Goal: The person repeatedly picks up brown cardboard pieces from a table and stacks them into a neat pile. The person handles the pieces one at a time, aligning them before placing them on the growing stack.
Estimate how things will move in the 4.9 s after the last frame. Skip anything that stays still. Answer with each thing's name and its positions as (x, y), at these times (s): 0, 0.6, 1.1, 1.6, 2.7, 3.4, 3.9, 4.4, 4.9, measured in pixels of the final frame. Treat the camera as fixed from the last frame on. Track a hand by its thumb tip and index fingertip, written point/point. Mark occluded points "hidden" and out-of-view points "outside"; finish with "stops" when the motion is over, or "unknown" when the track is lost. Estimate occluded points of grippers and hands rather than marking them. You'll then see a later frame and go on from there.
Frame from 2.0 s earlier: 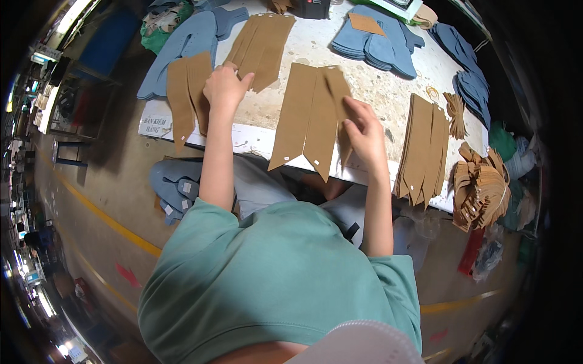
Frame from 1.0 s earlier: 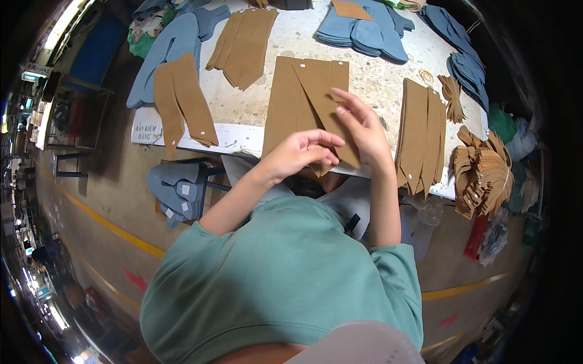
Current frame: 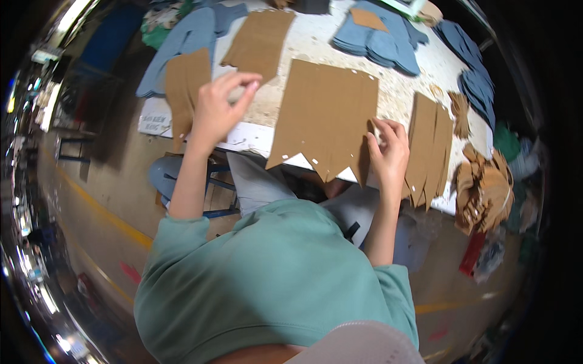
thin brown strip: hidden (236, 45) (235, 45) (268, 121) (320, 121) (324, 122) (324, 122) (325, 122) (335, 127)
thin brown strip: hidden hidden hidden (231, 40) (240, 38) (319, 133) (326, 135) (329, 118) (338, 125)
left hand: (255, 86)/(258, 79) (239, 30)/(237, 24) (246, 24)/(243, 23) (310, 101)/(314, 96) (245, 60)/(235, 59) (278, 127)/(276, 126) (282, 132)/(277, 124) (278, 112)/(278, 106) (353, 113)/(356, 106)
right hand: (370, 135)/(374, 121) (354, 127)/(356, 115) (355, 128)/(356, 115) (346, 116)/(337, 99) (369, 137)/(367, 127) (354, 145)/(351, 136) (371, 155)/(376, 152) (371, 131)/(372, 128) (368, 134)/(373, 131)

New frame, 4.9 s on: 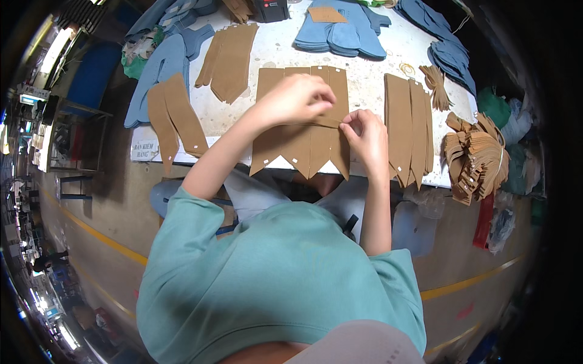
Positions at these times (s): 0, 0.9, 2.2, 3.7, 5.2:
wide brown angled piece: (295, 136) (295, 136) (295, 136) (295, 136) (296, 119)
medium brown pointed piece: (321, 138) (321, 138) (321, 138) (365, 108) hidden
medium brown pointed piece: (341, 116) (341, 116) (338, 119) (368, 106) (420, 128)
thin brown strip: (310, 125) (446, 115) (430, 131) hidden hidden
thin brown strip: (310, 122) (450, 117) (430, 131) hidden hidden
left hand: (324, 107)/(327, 100) (442, 76)/(437, 72) (332, 77)/(329, 64) (365, 55)/(363, 49) (293, 65)/(291, 60)
right hand: (345, 125)/(349, 121) (446, 153)/(447, 144) (338, 162)/(349, 138) (367, 151)/(379, 139) (312, 175)/(309, 157)

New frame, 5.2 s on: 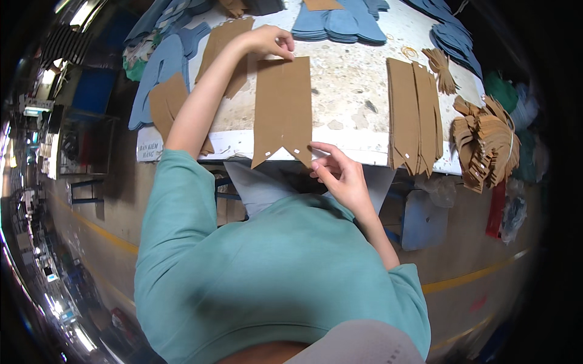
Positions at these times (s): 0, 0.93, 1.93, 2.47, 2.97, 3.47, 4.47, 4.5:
wide brown angled piece: (268, 111) (268, 111) (359, 91) (386, 111) (386, 109) hidden hidden hidden
wide brown angled piece: (297, 109) (269, 111) (373, 86) (399, 108) (399, 107) (397, 105) (393, 102) (393, 102)
left hand: (293, 56)/(290, 50) (269, 61)/(268, 56) (367, 32)/(365, 29) (394, 59)/(390, 54) (393, 59)/(389, 55) (392, 58)/(389, 54) (387, 50)/(383, 49) (388, 50)/(384, 49)
right hand: (317, 166)/(313, 148) (283, 155)/(280, 150) (372, 130)/(398, 102) (407, 157)/(406, 149) (409, 157)/(406, 153) (404, 130)/(414, 133) (398, 127)/(413, 112) (398, 127)/(413, 112)

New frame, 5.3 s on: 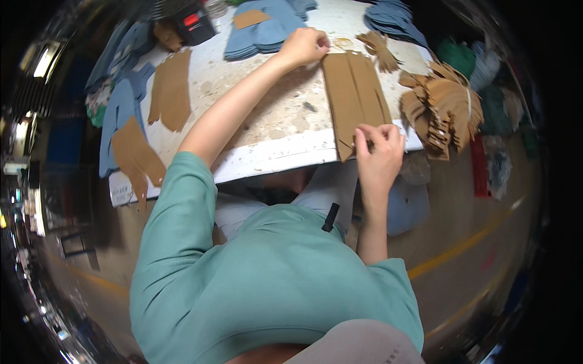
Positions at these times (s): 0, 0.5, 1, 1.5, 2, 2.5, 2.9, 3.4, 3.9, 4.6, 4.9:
wide brown angled piece: (144, 153) (144, 153) (141, 153) (175, 154) (193, 136) (241, 118) (236, 118) (207, 133) (186, 125) stops
wide brown angled piece: (128, 167) (128, 167) (128, 167) (128, 167) (131, 160) (130, 138) (213, 122) (211, 136) stops
medium brown pointed piece: hidden hidden hidden hidden hidden hidden hidden hidden (170, 101) (174, 92) (198, 106)
left hand: (329, 50)/(326, 46) (224, 135)/(222, 131) (170, 163)/(163, 170) (178, 161)/(178, 159) (136, 169)/(128, 172) (116, 126)/(109, 113) (218, 141)/(212, 120) (216, 164)/(209, 143) (172, 134)/(171, 127) (183, 114)/(180, 111) (213, 134)/(212, 130)
right hand: (361, 132)/(364, 127) (337, 100)/(339, 96) (266, 120)/(267, 116) (205, 141)/(199, 130) (235, 130)/(216, 116) (285, 131)/(278, 108) (280, 133)/(275, 109) (262, 148)/(254, 121) (242, 138)/(237, 121) (241, 142)/(235, 129) (236, 121)/(232, 111)

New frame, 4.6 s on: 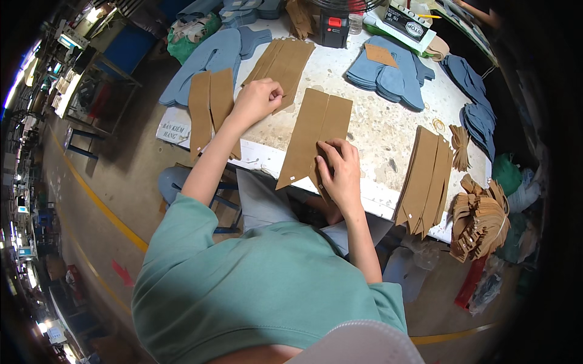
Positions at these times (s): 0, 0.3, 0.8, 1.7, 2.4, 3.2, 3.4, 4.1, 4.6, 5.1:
medium brown pointed piece: (288, 75) (310, 105) (345, 131) (351, 154) (352, 148) stops
medium brown pointed piece: hidden (274, 74) (275, 70) (278, 68) (314, 138) (372, 155) (371, 154) (369, 147) stops
thin brown strip: hidden hidden hidden hidden hidden (264, 65) (264, 65) (260, 64) (262, 66) (322, 147)
left hand: (281, 99)/(279, 94) (307, 137)/(306, 133) (272, 91)/(264, 87) (269, 88)/(265, 84) (314, 183)/(314, 174) (292, 156)/(290, 147) (293, 156)/(291, 146) (249, 80)/(242, 78) (276, 81)/(274, 80) (288, 133)/(288, 132)
right hand: (323, 158)/(324, 144) (328, 138)/(329, 126) (349, 142)/(350, 120) (353, 182)/(362, 160) (316, 148)/(311, 129) (377, 174)/(380, 158) (373, 176)/(375, 161) (363, 155)/(366, 150) (354, 149)/(355, 135) (356, 160)/(353, 158)

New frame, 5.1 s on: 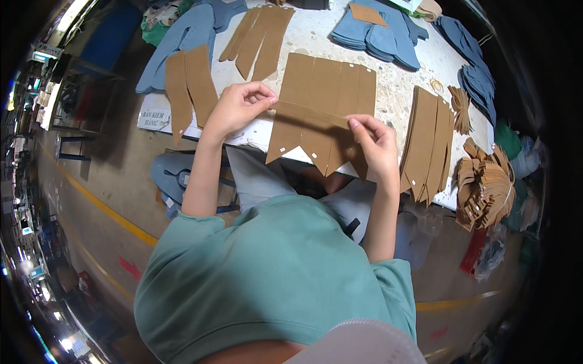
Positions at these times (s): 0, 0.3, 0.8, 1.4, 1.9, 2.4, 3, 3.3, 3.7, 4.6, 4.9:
thin brown strip: (312, 114) (319, 117) (319, 117) (319, 117) (319, 117) (319, 117) (319, 117) (323, 118) (342, 126) (456, 139) (441, 139)
thin brown strip: (237, 35) (237, 35) (242, 30) (242, 31) (252, 87) (316, 128) (322, 130) (325, 120) (348, 126) (461, 142) (446, 142)
left hand: (273, 102)/(273, 101) (273, 106)/(267, 105) (238, 53)/(230, 50) (238, 52)/(230, 51) (281, 92)/(281, 88) (274, 120)/(272, 117) (274, 126)/(270, 119) (276, 111)/(275, 106) (351, 116)/(357, 109) (461, 106)/(458, 102) (444, 104)/(442, 100)
right hand: (350, 124)/(347, 123) (367, 125)/(371, 120) (374, 125)/(375, 119) (373, 125)/(374, 120) (336, 122)/(334, 104) (364, 135)/(364, 130) (367, 141)/(371, 137) (368, 128)/(371, 124) (366, 133)/(371, 129) (455, 170)/(455, 162) (444, 172)/(443, 169)

